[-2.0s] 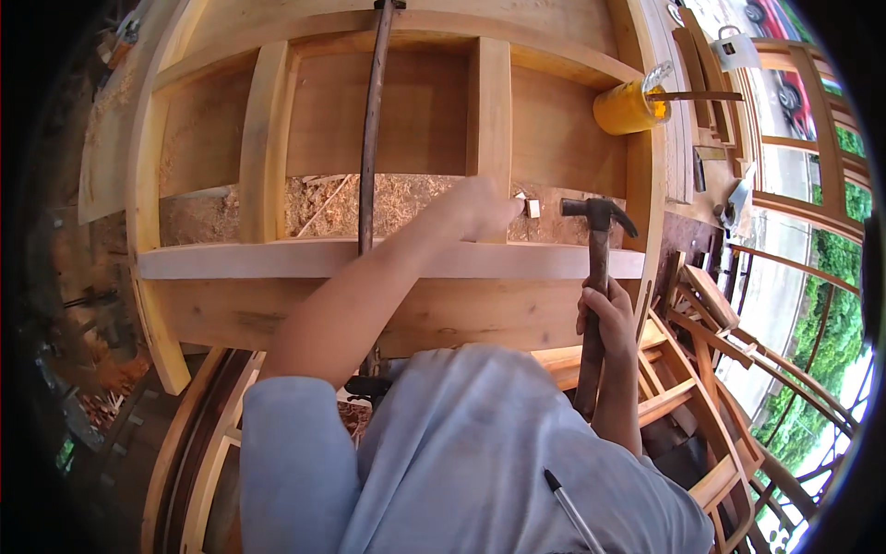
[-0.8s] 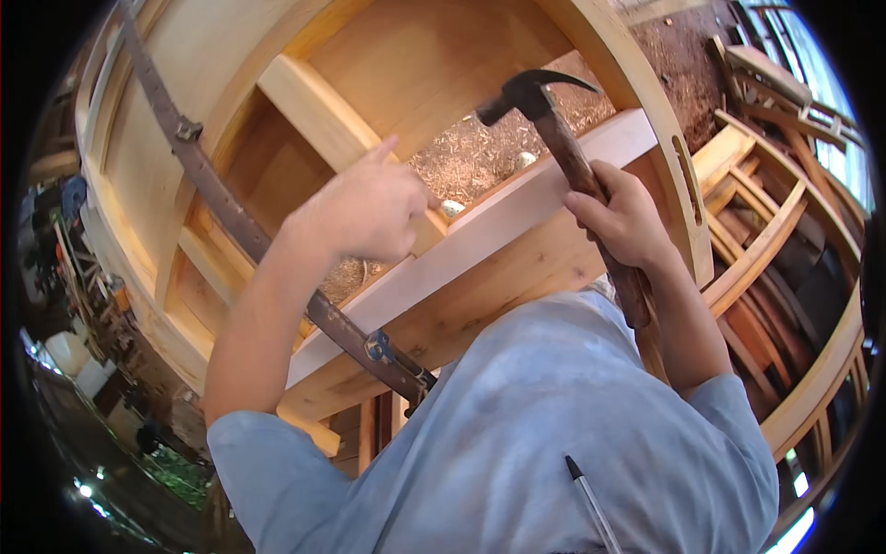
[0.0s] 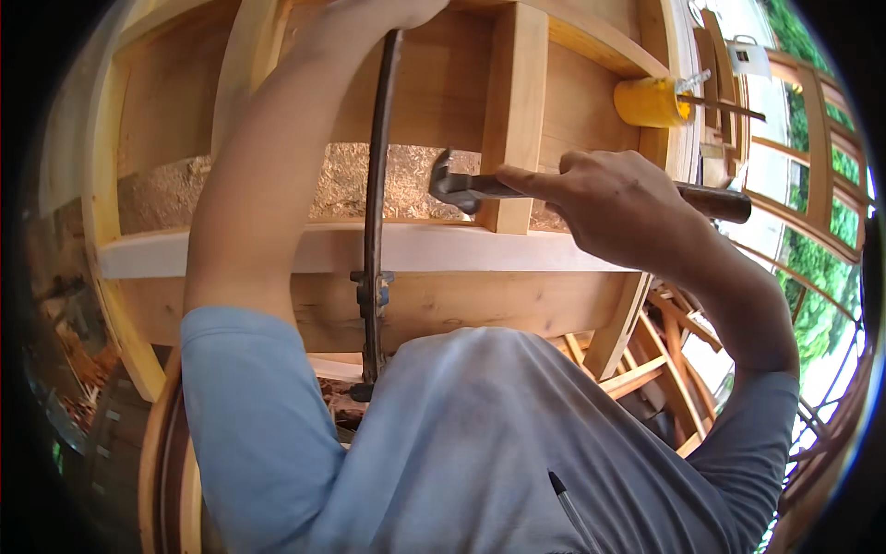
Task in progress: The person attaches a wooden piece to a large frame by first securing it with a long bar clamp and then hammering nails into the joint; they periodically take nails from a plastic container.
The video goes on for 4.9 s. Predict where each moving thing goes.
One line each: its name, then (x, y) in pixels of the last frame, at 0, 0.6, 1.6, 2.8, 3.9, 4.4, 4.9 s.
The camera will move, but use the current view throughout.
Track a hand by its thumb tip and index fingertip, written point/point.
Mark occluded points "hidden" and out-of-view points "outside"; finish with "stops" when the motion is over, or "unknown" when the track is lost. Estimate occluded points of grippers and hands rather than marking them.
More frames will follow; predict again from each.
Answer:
claw hammer with wooden handle: (554, 190) (503, 155) (552, 254) (623, 236) (546, 129) (482, 99) (539, 110)
left hand: outside outside (527, 131)/(478, 138) (493, 206)/(464, 174) (413, 8)/(391, 27) (420, 1)/(400, 28) (419, 1)/(400, 22)
right hand: (570, 194)/(515, 174) (570, 190)/(518, 150) (557, 287)/(565, 279) (617, 239)/(611, 248) (510, 161)/(464, 161) (459, 146)/(429, 167) (525, 135)/(479, 130)

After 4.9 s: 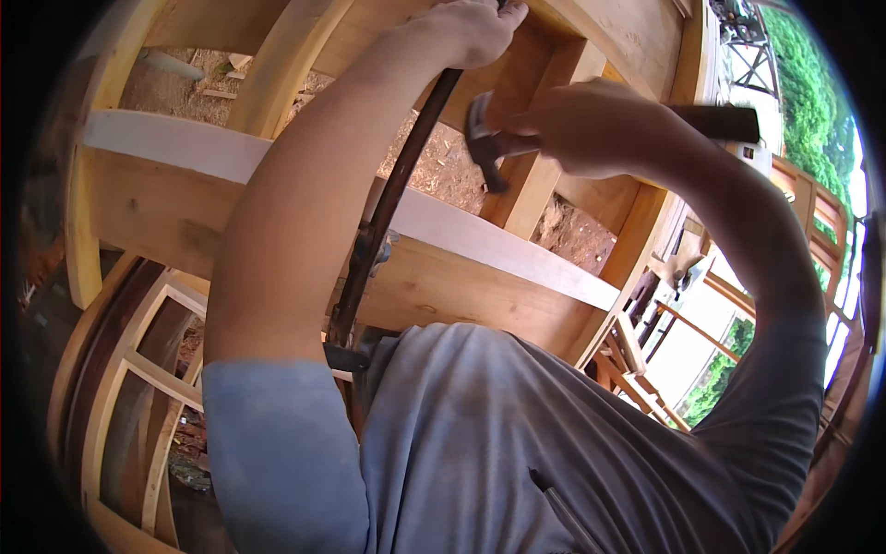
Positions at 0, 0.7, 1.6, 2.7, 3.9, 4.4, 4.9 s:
claw hammer with wooden handle: (581, 132) (561, 186) (530, 182) (574, 317) (463, 331) (452, 327) (595, 280)
left hand: (516, 1)/(481, 12) (317, 98)/(296, 74) (326, 95)/(294, 84) (418, 67)/(401, 67) (354, 85)/(350, 76) (342, 83)/(329, 72) (534, 178)/(505, 149)
right hand: (562, 149)/(520, 131) (568, 204)/(540, 157) (562, 212)/(528, 163) (567, 347)/(555, 326) (474, 370)/(446, 360) (446, 374)/(417, 326) (595, 279)/(583, 257)

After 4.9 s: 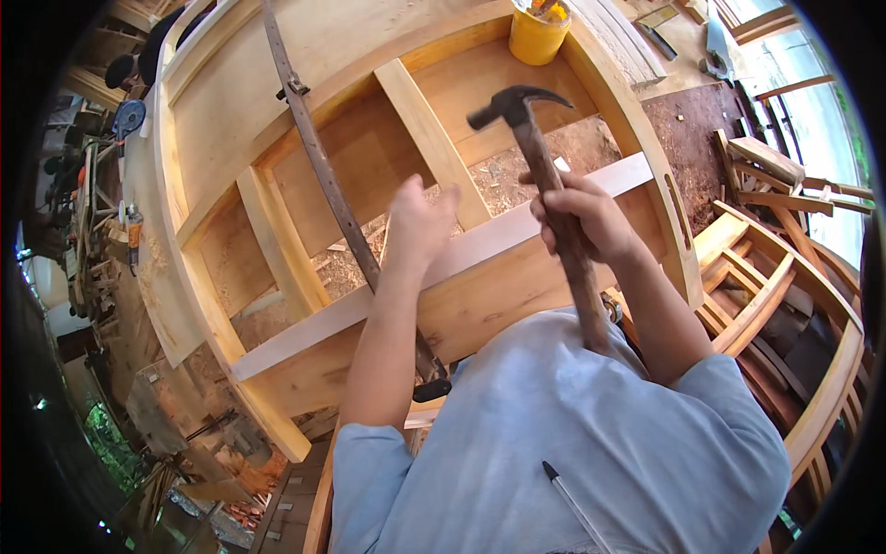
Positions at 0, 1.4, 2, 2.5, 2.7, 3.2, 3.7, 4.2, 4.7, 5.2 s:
claw hammer with wooden handle: (551, 194) (579, 170) (500, 111) (476, 120) (476, 124) (491, 132) (447, 46) (458, 82) (443, 40) (523, 151)
left hand: (450, 182)/(426, 184) (432, 131)/(400, 133) (414, 104)/(397, 109) (413, 109)/(396, 118) (414, 106)/(397, 114) (418, 101)/(391, 111) (435, 113)/(411, 136) (445, 103)/(410, 117) (449, 135)/(439, 169) (444, 142)/(458, 162)
right hand: (540, 197)/(526, 189) (559, 181)/(557, 186) (480, 93)/(480, 103) (460, 106)/(462, 112) (455, 115)/(459, 123) (472, 124)/(473, 128) (454, 71)/(465, 62) (457, 86)/(462, 79) (431, 49)/(442, 45) (512, 152)/(520, 153)

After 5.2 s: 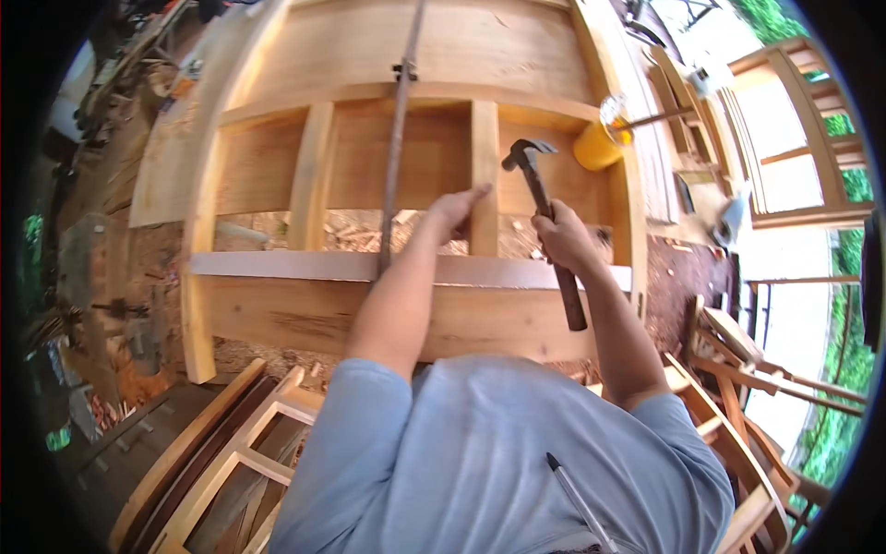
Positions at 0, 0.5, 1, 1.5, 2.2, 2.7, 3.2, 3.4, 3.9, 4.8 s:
claw hammer with wooden handle: (548, 222) (535, 282) (632, 303) (642, 327) (631, 333) (627, 318) stops
left hand: (488, 185)/(487, 207) (489, 190)/(487, 205) (491, 234)/(462, 225) (472, 239)/(451, 228) (478, 223)/(448, 222) (474, 232)/(435, 234) (485, 244)/(452, 250) (502, 262)/(476, 258) (554, 438)/(553, 450) (595, 428)/(589, 439)
right hand: (538, 219)/(542, 223) (528, 306)/(537, 295) (613, 319)/(618, 313) (625, 341)/(635, 330) (615, 374)/(621, 367) (638, 361)/(619, 344) (701, 292)/(692, 295) (747, 231)/(739, 231) (726, 81)/(712, 84) (731, 72)/(726, 70)

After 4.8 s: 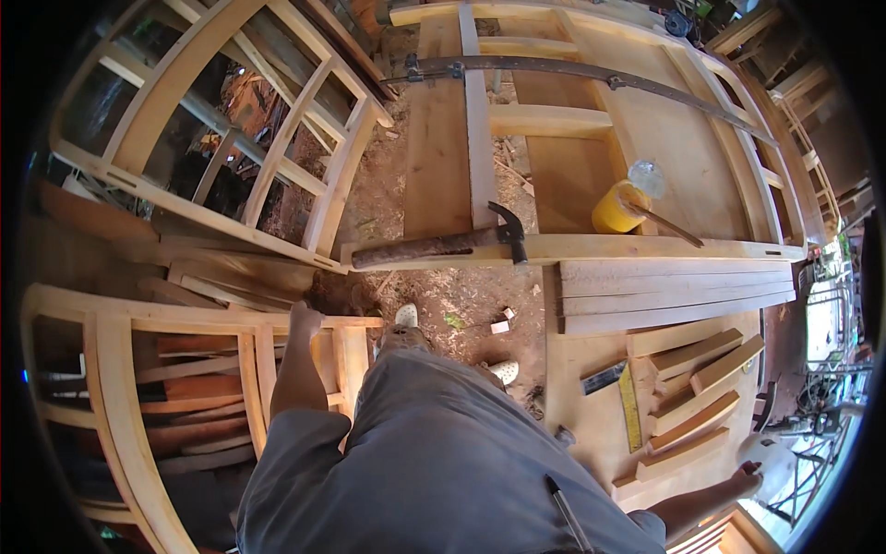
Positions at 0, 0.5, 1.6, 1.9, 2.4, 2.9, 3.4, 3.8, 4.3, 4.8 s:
translucent plastic jug of nails: (766, 464) (695, 503) (395, 145) (440, 126) (559, 149) (562, 155) (550, 141) (558, 149) (577, 159) (593, 157)
left hand: (324, 313)/(314, 310) (336, 263)/(330, 259) (368, 105)/(368, 102) (423, 105)/(430, 104) (551, 110)/(564, 119) (562, 188)/(566, 194) (562, 182)/(566, 183) (563, 186)/(567, 186) (568, 169)/(572, 171) (517, 72)/(519, 72)
right hand: (767, 474)/(766, 469) outside (366, 163)/(412, 168) (407, 136)/(455, 142) (544, 161)/(581, 174) (542, 163)/(575, 183) (521, 146)/(553, 164) (529, 156)/(563, 179) (557, 170)/(580, 186) (520, 93)/(544, 94)

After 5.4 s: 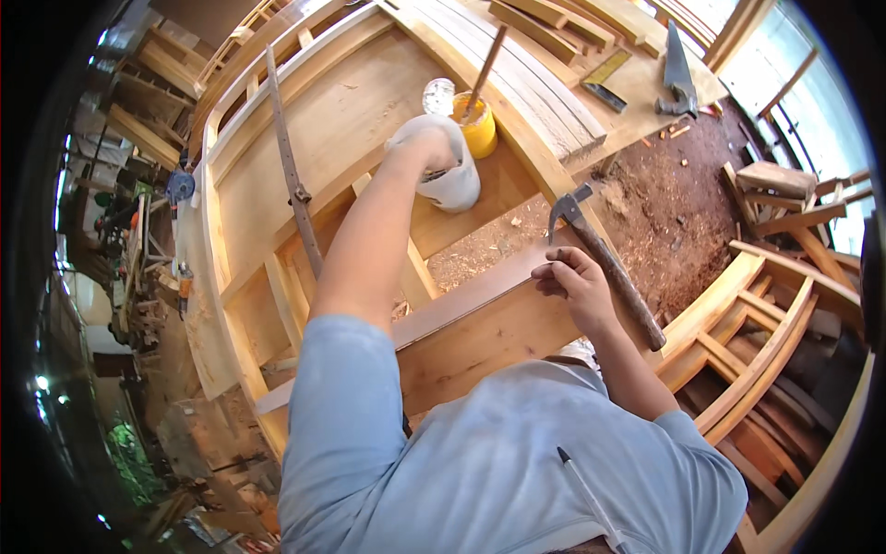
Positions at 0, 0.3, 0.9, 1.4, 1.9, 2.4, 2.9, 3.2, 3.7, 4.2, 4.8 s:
claw hammer with wooden handle: (606, 263) (606, 263) (606, 263) (606, 263) (606, 263) (606, 263) (606, 263) (606, 263) (606, 263) (611, 254) (516, 195)
small metal nails: (545, 265) (566, 274) (517, 268) (473, 295) (481, 308) (483, 299) (489, 294) (499, 287) (494, 290) (362, 183) hidden
left hand: (445, 158)/(439, 155) (423, 168)/(421, 168) (414, 263)/(408, 247) (467, 294)/(469, 305) (477, 305)/(479, 305) (451, 309)/(453, 316) (485, 296)/(484, 295) (470, 299)/(474, 316) (489, 293)/(487, 289) (356, 182)/(359, 180) (364, 176)/(366, 175)
right hand: (556, 261)/(547, 259) (574, 277)/(566, 269) (521, 276)/(515, 274) (481, 304)/(480, 305) (482, 315)/(485, 316) (490, 306)/(487, 306) (498, 302)/(493, 306) (510, 296)/(504, 296) (501, 298)/(497, 299) (632, 304)/(644, 280) (527, 282)/(523, 260)

